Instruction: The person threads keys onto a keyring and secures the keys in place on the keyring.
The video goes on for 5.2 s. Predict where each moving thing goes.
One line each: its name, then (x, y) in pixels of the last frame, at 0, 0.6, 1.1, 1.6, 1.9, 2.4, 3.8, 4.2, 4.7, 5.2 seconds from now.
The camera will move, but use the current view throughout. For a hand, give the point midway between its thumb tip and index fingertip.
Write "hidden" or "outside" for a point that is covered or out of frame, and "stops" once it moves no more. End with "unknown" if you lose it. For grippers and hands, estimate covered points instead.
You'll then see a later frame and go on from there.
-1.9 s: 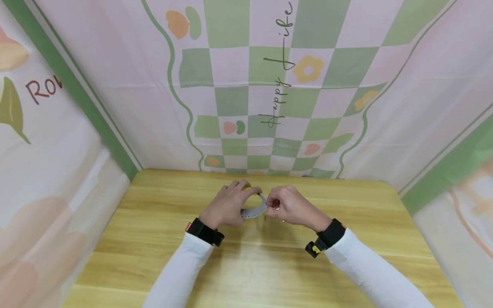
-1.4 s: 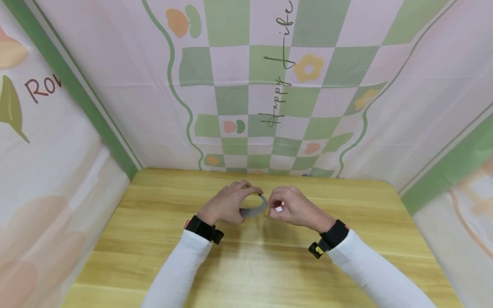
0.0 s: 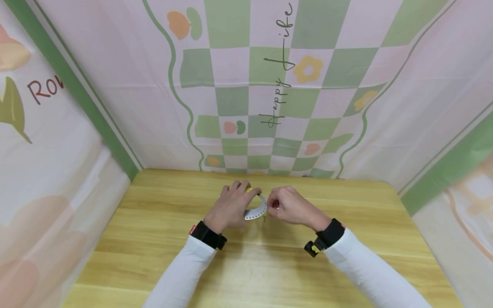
right hand: (278, 209) (280, 210) (282, 211) (280, 210) (279, 209) (278, 209) (279, 205) (281, 203) (300, 199) (307, 199)

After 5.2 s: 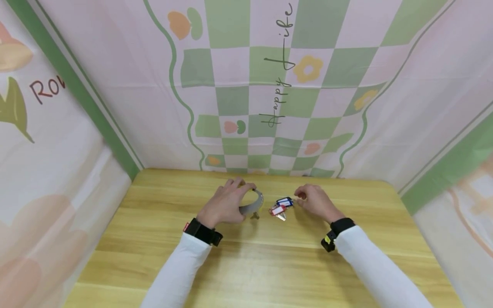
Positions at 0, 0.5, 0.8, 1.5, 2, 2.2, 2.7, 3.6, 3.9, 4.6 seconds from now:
key with blue tag: (284, 202) (284, 202) (284, 201) (283, 201) (284, 202) (282, 202) (281, 202) (274, 209) (271, 210) (268, 213)
right hand: (307, 198) (303, 204) (304, 205) (302, 198) (298, 192) (296, 193) (291, 195) (286, 200) (284, 202) (280, 204)

